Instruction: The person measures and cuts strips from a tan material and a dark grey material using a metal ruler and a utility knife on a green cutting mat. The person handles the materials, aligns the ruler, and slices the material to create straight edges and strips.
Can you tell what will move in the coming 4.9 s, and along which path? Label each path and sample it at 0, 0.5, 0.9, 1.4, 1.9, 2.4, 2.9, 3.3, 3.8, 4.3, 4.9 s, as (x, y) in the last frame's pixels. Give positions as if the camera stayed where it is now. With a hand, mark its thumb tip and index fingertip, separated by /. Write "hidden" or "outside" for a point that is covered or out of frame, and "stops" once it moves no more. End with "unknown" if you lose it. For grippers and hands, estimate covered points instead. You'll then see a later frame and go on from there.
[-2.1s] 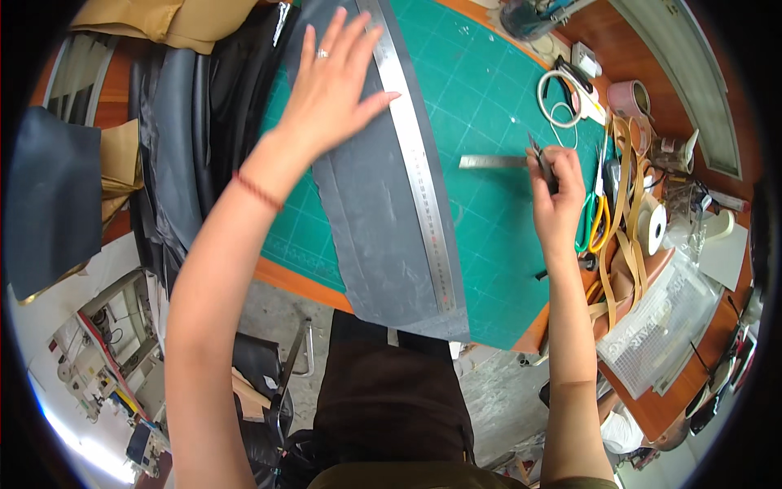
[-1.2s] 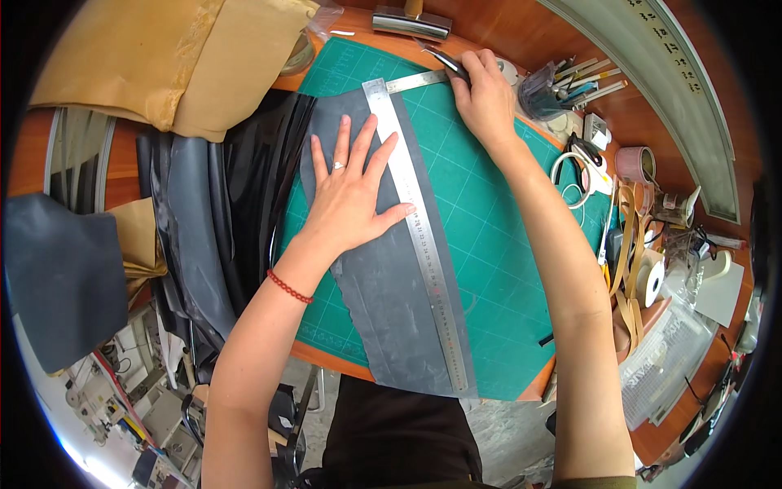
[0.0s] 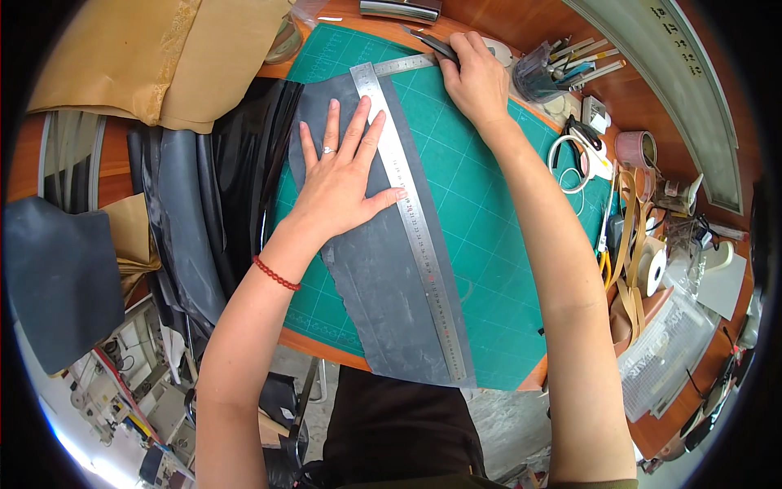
short steel ruler: (412, 62) (455, 189) (491, 294) (490, 295) (545, 273) stops
black utility knife: (435, 45) (482, 165) (514, 282) (502, 280) (511, 182) (394, 84) (404, 130) (444, 241) (441, 243) (459, 317) (431, 138)
right hand: (442, 57)/(448, 50) (486, 176)/(489, 162) (512, 286)/(516, 280) (506, 286)/(509, 279) (506, 214)/(510, 184) (413, 110)/(402, 71) (425, 171)/(412, 123) (457, 283)/(451, 238) (453, 287)/(450, 241) (471, 348)/(472, 316) (418, 161)/(433, 155)

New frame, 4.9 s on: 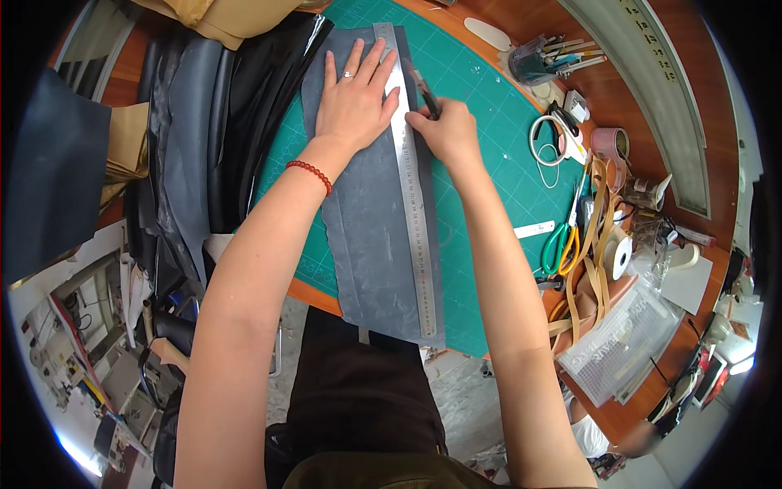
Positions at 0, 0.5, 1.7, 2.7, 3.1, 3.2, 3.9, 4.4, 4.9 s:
dark grey leather sheet: (375, 183) (375, 178) (408, 202) (417, 228) stops
long steel ruler: (408, 171) (408, 171) (479, 194) (425, 254) (427, 254) (428, 254) (427, 259) (430, 260) (435, 257)
short steel ruler: (529, 230) (529, 230) (529, 230) (529, 230) (529, 230) (529, 230) (529, 230) (529, 230) (510, 245)
black utility knife: (428, 98) (562, 175) (506, 360) (465, 367) (466, 371) (465, 369) (463, 371) (471, 369) (534, 239)
thin dark grey leather strip: hidden (487, 182) (468, 118) stops
left hand: (394, 89)/(394, 52) (399, 73)/(397, 36) (406, 157)/(410, 122) (396, 162)/(407, 141) (397, 160)/(405, 139) (398, 160)/(406, 138) (402, 161)/(405, 139) (401, 162)/(406, 138) (426, 213)/(413, 139)
right hand: (414, 116)/(427, 114) (532, 186)/(534, 179) (484, 350)/(490, 343) (451, 358)/(454, 359) (455, 359)/(458, 362) (455, 359)/(458, 362) (452, 364)/(452, 361) (468, 364)/(470, 359) (526, 243)/(533, 228)

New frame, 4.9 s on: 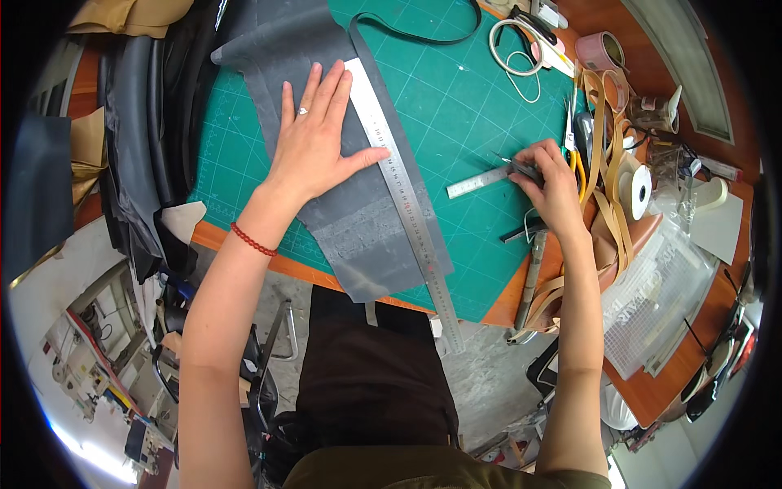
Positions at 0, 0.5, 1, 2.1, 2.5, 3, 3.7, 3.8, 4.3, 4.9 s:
short steel ruler: (491, 177) (469, 118) (422, 90) (487, 226) (462, 217) (500, 174) (522, 175) stops
black utility knife: (525, 171) (509, 109) (444, 78) (511, 223) (479, 211) (521, 155) (381, 85) (381, 82) (423, 191) (428, 221)
right hand: (516, 177)/(522, 157) (501, 124)/(507, 115) (454, 88)/(453, 76) (509, 229)/(508, 218) (494, 219)/(491, 208) (515, 172)/(515, 155) (396, 110)/(388, 76) (398, 115)/(387, 78) (443, 236)/(433, 190) (444, 261)/(437, 220)

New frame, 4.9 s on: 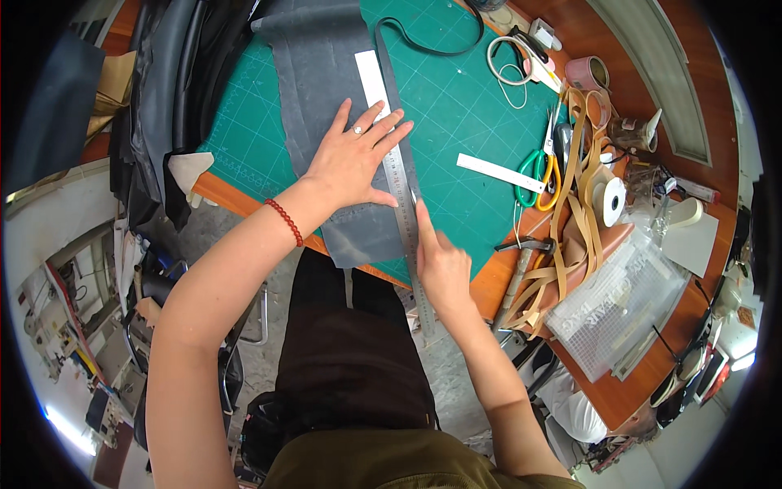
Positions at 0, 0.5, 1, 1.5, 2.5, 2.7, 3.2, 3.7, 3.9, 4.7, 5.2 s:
dark grey leather sheet: (320, 110) (320, 110) (320, 110) (320, 110) (320, 110) (320, 110) (336, 115) (348, 123) (351, 131) (331, 118) (331, 118)
long steel ruler: (400, 193) (400, 193) (400, 193) (400, 193) (400, 193) (391, 198) (405, 184) (476, 177) (448, 159) (365, 103) (363, 108)
black utility knife: (415, 202) (423, 227) (435, 283) (523, 335) (541, 325) (435, 303) (435, 289) (477, 301) (467, 295) (413, 235) (419, 250)
thin dark grey leather strip: (397, 27) (397, 27) (397, 27) (486, 137) (580, 294) (600, 200) stops
left hand: (391, 201)/(410, 124) (408, 239)/(427, 182) (409, 214)/(422, 182) (496, 301)/(504, 295) (519, 204)/(561, 174) (361, 237)/(379, 186) (336, 218)/(334, 164) (353, 216)/(356, 167) (341, 125)/(340, 67) (321, 30)/(322, 1) (323, 31)/(339, 5)
right hand: (426, 242)/(424, 201) (431, 265)/(430, 228) (438, 302)/(444, 276) (514, 336)/(531, 325) (535, 319)/(541, 320) (427, 310)/(436, 300) (419, 296)/(418, 292) (457, 306)/(456, 303) (450, 301)/(449, 296) (397, 238)/(400, 246) (402, 257)/(405, 260)

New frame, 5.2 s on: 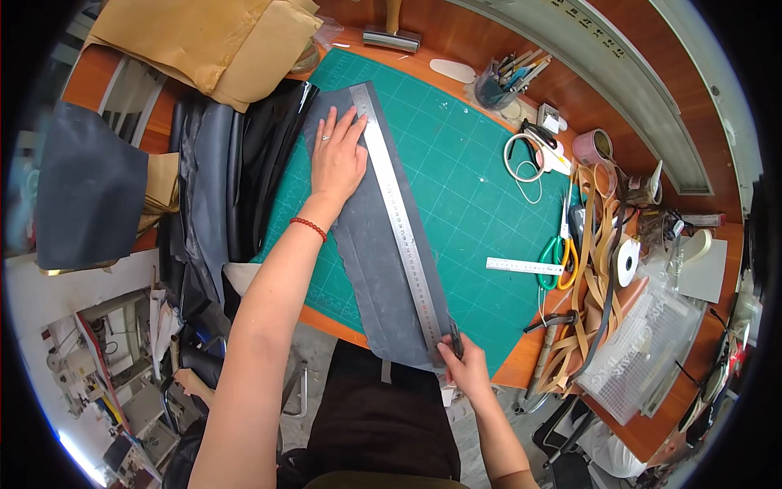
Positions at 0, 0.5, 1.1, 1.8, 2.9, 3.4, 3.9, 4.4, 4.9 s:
short steel ruler: (525, 265) (525, 265) (525, 265) (518, 267) (393, 92) stops
black utility knife: (456, 339) (466, 346) (466, 346) (548, 266) (417, 86) (419, 84) (419, 85) (421, 86) (420, 91)
left hand: (353, 144)/(365, 116) (352, 143)/(363, 113) (356, 143)/(370, 112) (376, 157)/(368, 120) (380, 183)/(361, 129) stops
right hand: (441, 346)/(444, 348) (449, 347)/(453, 347) (451, 346)/(453, 343) (542, 268)/(544, 257) (424, 91)/(412, 80) stops

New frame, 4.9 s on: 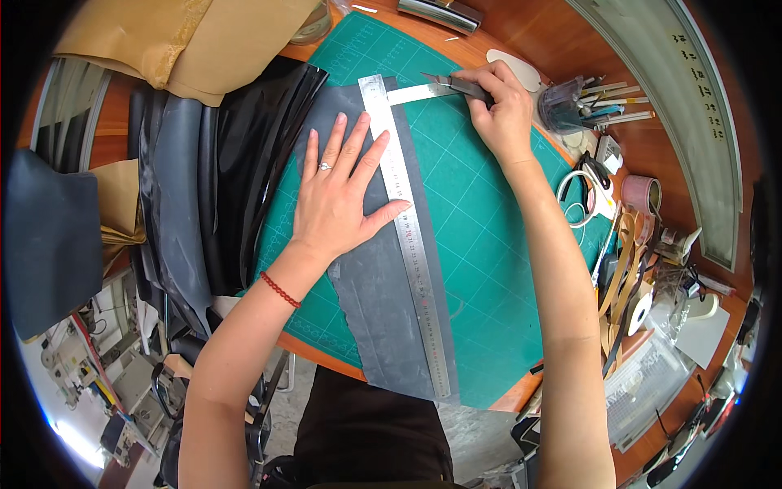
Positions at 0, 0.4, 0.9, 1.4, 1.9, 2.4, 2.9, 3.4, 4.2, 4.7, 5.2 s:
short steel ruler: (428, 90) (429, 91) (439, 84) (483, 285) (472, 294) (467, 296) (481, 295) (533, 295) stops
black utility knife: (464, 87) (460, 87) (471, 86) (513, 285) (500, 294) (497, 288) (512, 290) (449, 119) (416, 140) (441, 248) (446, 314)
right hand: (472, 92)/(458, 77) (471, 93)/(457, 79) (484, 96)/(472, 75) (515, 276)/(517, 272) (501, 282)/(504, 281) (498, 281)/(500, 278) (514, 288)/(515, 279) (460, 154)/(460, 124) (432, 188)/(425, 137) (452, 290)/(447, 249) (452, 350)/(450, 316)

